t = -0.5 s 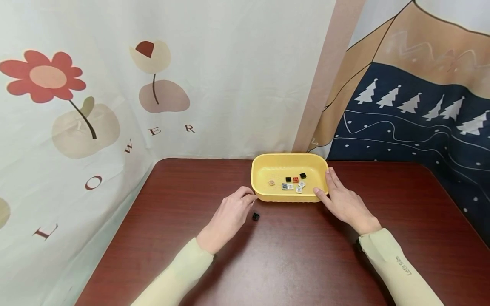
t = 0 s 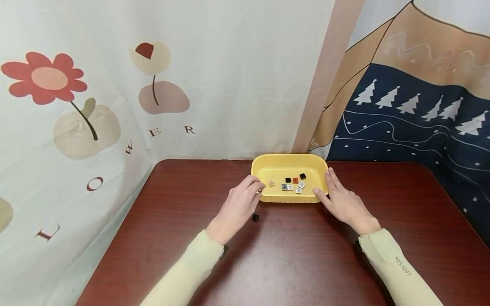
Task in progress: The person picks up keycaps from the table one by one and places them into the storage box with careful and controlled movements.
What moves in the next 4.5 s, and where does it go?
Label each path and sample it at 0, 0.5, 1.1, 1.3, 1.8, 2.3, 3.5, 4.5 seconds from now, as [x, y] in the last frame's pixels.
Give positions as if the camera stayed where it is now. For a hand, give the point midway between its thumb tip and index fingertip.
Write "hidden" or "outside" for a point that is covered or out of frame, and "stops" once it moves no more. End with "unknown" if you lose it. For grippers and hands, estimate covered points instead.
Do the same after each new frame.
beige keycap: [260, 190] [271, 184] hidden hidden hidden hidden [274, 188] [274, 188]
left hand: [257, 191] [267, 184] [266, 184] [263, 185] [268, 187] [273, 181] [263, 217] [250, 226]

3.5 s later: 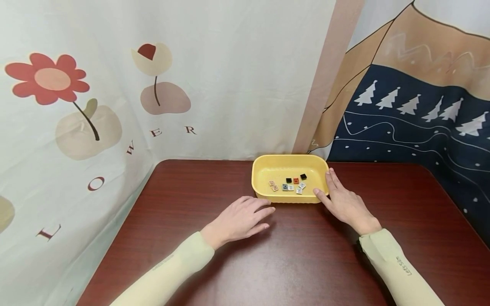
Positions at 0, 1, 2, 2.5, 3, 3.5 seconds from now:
black keycap: hidden [257, 218] hidden hidden hidden [280, 189]
left hand: [264, 217] [251, 226] [250, 226] [262, 221] [270, 206] [277, 189]

